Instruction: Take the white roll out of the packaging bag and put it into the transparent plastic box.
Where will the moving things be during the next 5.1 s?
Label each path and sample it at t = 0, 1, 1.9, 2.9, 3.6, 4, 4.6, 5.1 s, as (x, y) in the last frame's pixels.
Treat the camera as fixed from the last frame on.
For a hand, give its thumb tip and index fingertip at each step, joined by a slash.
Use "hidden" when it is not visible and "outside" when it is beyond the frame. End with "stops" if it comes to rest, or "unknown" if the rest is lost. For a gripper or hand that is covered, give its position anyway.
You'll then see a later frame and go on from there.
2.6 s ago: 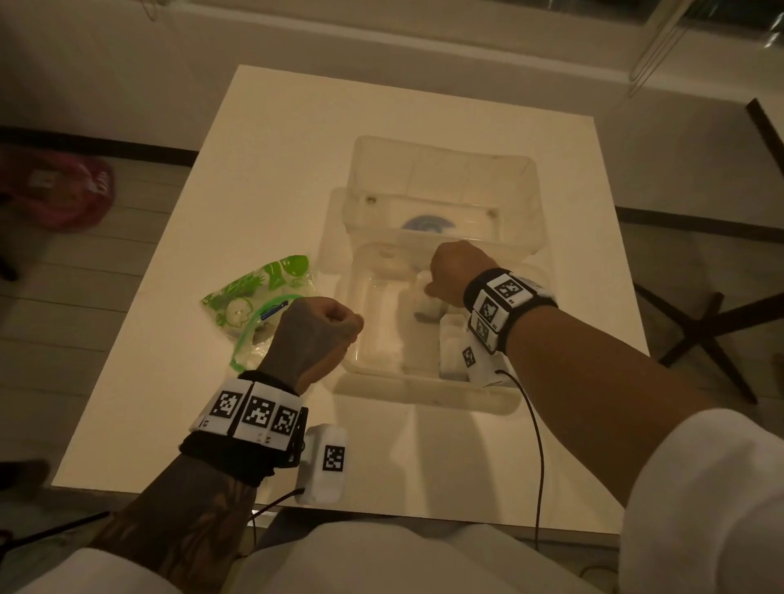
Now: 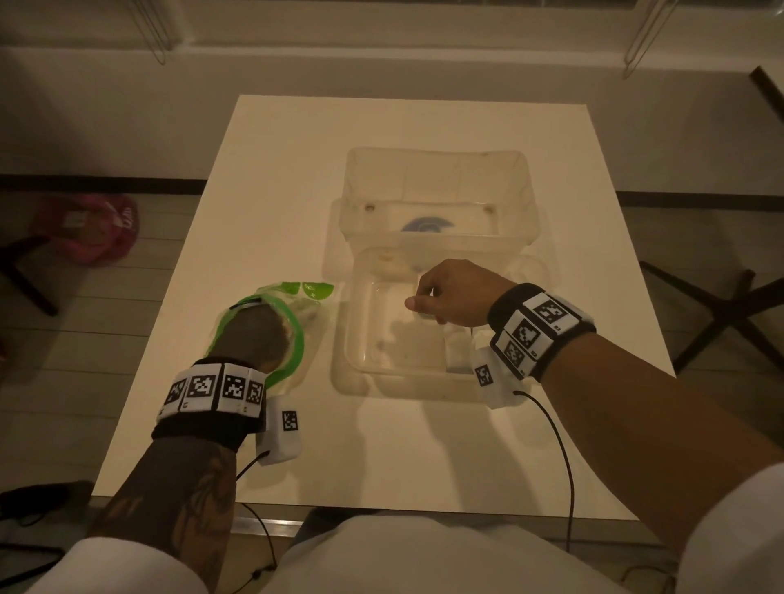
white roll: hidden (363, 307) (410, 263) (421, 264) (423, 257) (428, 273) (435, 279) (428, 278)
left hand: (291, 337)/(281, 341) (357, 314)/(344, 304) (392, 266)/(394, 263) (402, 274)/(392, 260) (423, 261)/(428, 266) (427, 258)/(445, 277) (445, 283)/(454, 299) (441, 285)/(446, 298)
right hand: (404, 296)/(421, 309) (380, 282)/(368, 277) (425, 266)/(425, 274) (437, 264)/(437, 269) (428, 248)/(431, 266) (439, 243)/(435, 254) (431, 254)/(428, 261) (426, 257)/(427, 265)

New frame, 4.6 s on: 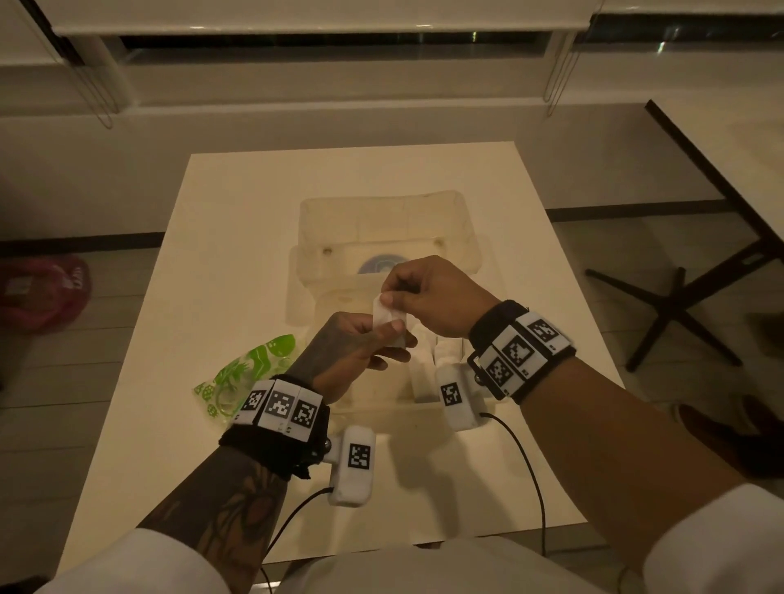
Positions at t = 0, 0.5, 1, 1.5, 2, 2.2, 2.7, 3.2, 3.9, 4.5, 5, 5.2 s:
green and clear zip bag: (245, 377) (245, 377) (245, 377) (245, 377) (245, 377) (245, 377) (240, 381) (235, 361) (229, 384) stops
white roll: hidden hidden hidden hidden hidden hidden hidden hidden (269, 366) (367, 320) (376, 312) (377, 309)
left hand: (399, 321)/(409, 334) (396, 323)/(402, 334) (395, 326)/(401, 332) (336, 329)/(342, 326) (285, 352)/(296, 362) (278, 372)/(286, 391) (251, 406)/(252, 402) (262, 374)/(255, 371) (263, 354)/(258, 356) (357, 316)/(345, 315) (364, 318)/(354, 308) (376, 317)/(360, 300)
right hand: (383, 295)/(382, 302) (380, 298)/(381, 305) (382, 296)/(383, 301) (384, 311)/(384, 315) (391, 328)/(400, 322) (388, 333)/(399, 320) (383, 322)/(394, 321) (375, 334)/(387, 334) (366, 333)/(380, 336) (362, 300)/(366, 307) (381, 286)/(375, 279) (382, 280)/(379, 282)

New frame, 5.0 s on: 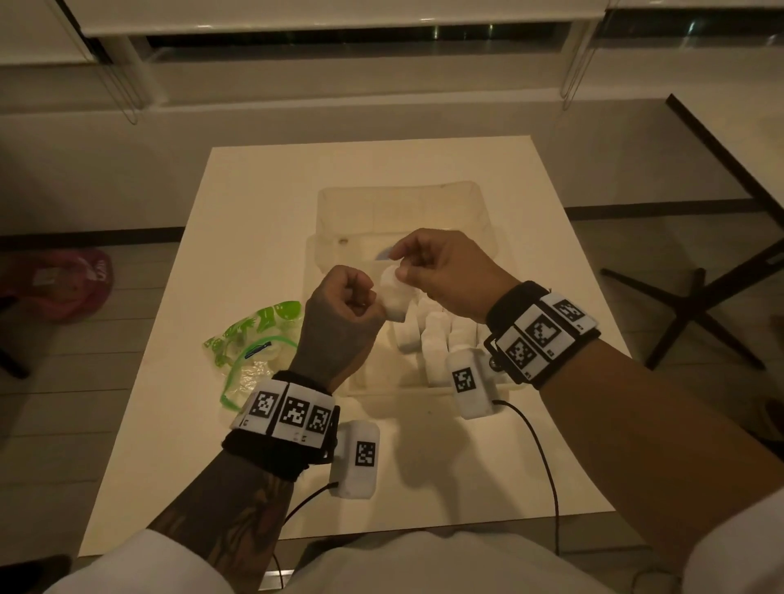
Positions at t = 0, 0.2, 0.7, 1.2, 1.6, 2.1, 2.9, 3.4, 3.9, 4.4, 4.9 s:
white roll: (393, 294) (394, 291) (393, 293) (393, 291) (403, 303) (396, 293) (404, 307) (407, 310) (390, 314) (398, 340) (400, 312)
left hand: (382, 300)/(372, 289) (394, 299)/(378, 281) (393, 294)/(375, 284) (385, 286)/(391, 290) (403, 293)/(420, 310) (410, 299)/(424, 309) (418, 316)/(424, 323) (404, 299)/(423, 314) (382, 314)/(399, 322) (307, 336)/(320, 340) (297, 371)/(305, 383)
right hand: (399, 269)/(393, 262) (400, 263)/(397, 264) (394, 268)/(396, 273) (393, 264)/(392, 275) (394, 262)/(392, 274) (391, 276)/(395, 291) (398, 285)/(397, 290) (397, 285)/(396, 291) (391, 292)/(390, 296) (397, 330)/(396, 329) (405, 329)/(412, 321)

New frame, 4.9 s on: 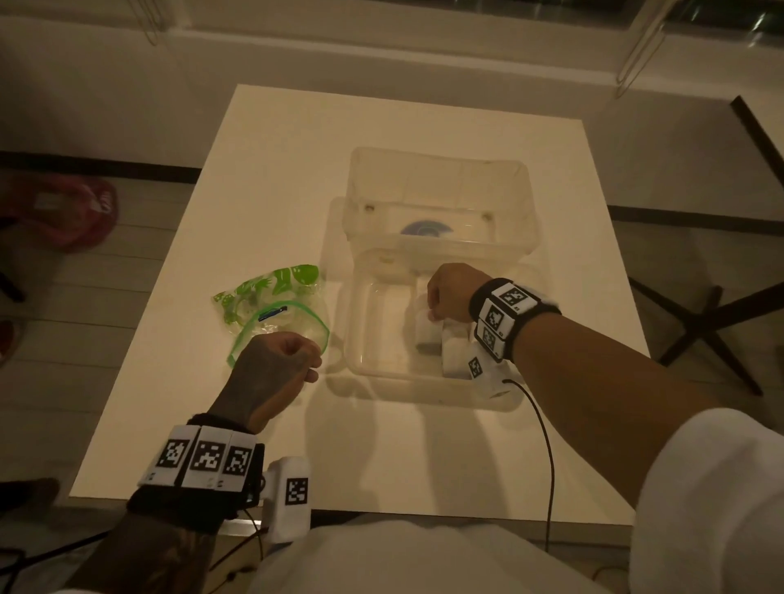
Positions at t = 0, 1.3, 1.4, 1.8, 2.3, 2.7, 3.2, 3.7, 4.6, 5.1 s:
white roll: hidden hidden hidden (354, 313) (424, 274) (428, 261) (423, 275) (427, 276) (412, 295) (418, 282)
left hand: (312, 342)/(319, 355) (279, 325)/(278, 332) (286, 322)/(278, 331) (358, 293)/(355, 304) (399, 242)/(394, 265) (423, 304)/(416, 271) (412, 288)/(418, 294) (411, 278)/(415, 299) (396, 262)/(421, 276) (405, 275)/(400, 262)
right hand: (428, 312)/(435, 304) (435, 300)/(443, 300) (433, 299)/(441, 299) (391, 298)/(388, 280) (424, 268)/(430, 276) (432, 258)/(434, 269) (438, 259)/(431, 268) (426, 270)/(423, 249) (418, 278)/(419, 254) (437, 280)/(440, 282)

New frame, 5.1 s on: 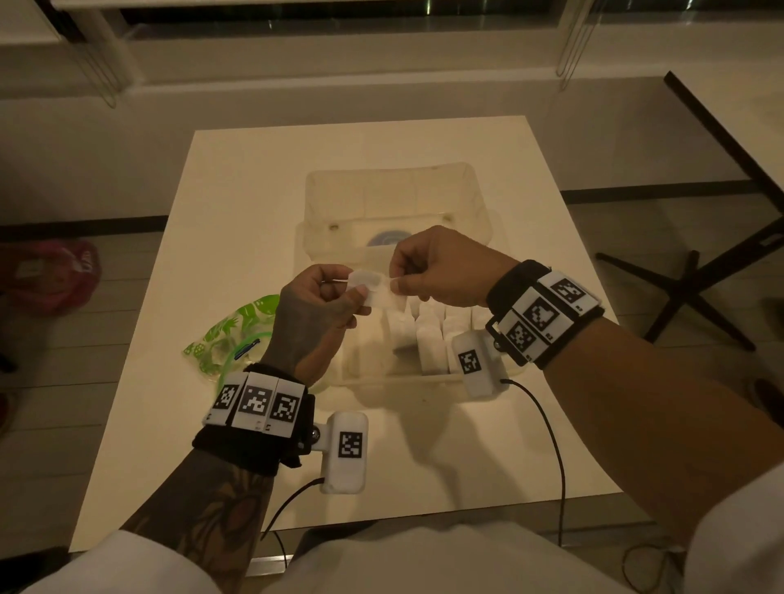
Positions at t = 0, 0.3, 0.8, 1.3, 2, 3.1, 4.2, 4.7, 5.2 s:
white roll: (374, 289) (380, 291) (381, 280) (388, 286) (365, 269) (374, 264) (384, 274) (381, 269) (375, 267)
left hand: (360, 284)/(354, 272) (366, 277)/(358, 262) (361, 261)/(362, 266) (368, 271)/(375, 274) (376, 275)/(370, 264) (377, 271)/(391, 262) (372, 262)/(380, 274) (376, 268)/(372, 270) (369, 261)/(377, 266)
right hand: (391, 284)/(395, 285) (381, 288)/(386, 288) (382, 252)/(380, 253) (386, 257)/(384, 259) (393, 251)/(390, 195) (378, 252)/(371, 249) (384, 243)/(385, 253) (383, 241)/(383, 249) (381, 243)/(379, 247)

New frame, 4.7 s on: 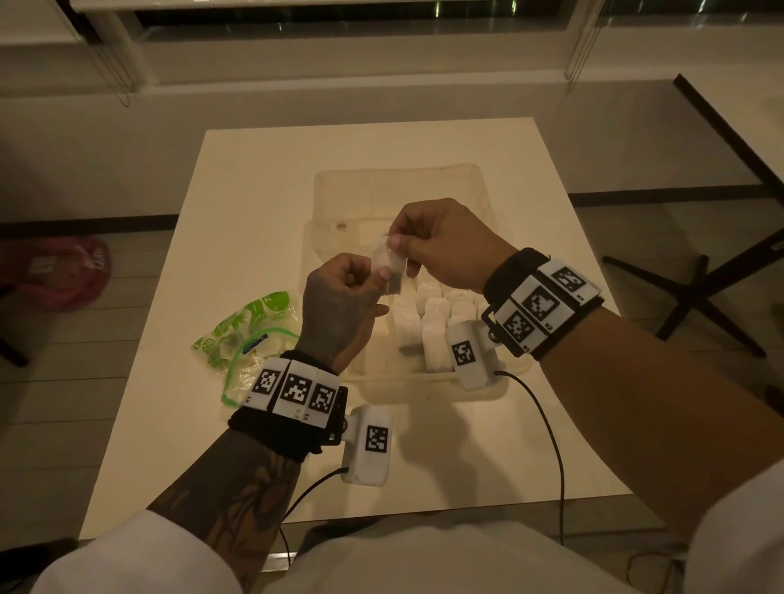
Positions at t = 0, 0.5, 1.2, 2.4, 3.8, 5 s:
left hand: (383, 264)/(380, 266) (377, 258)/(384, 263) (376, 259)/(378, 263) (381, 258)/(379, 257) (376, 249)/(376, 249) (400, 262)/(405, 270)
right hand: (391, 237)/(391, 245) (389, 240)/(387, 244) (397, 236)/(396, 205) (396, 229)/(394, 238) stops

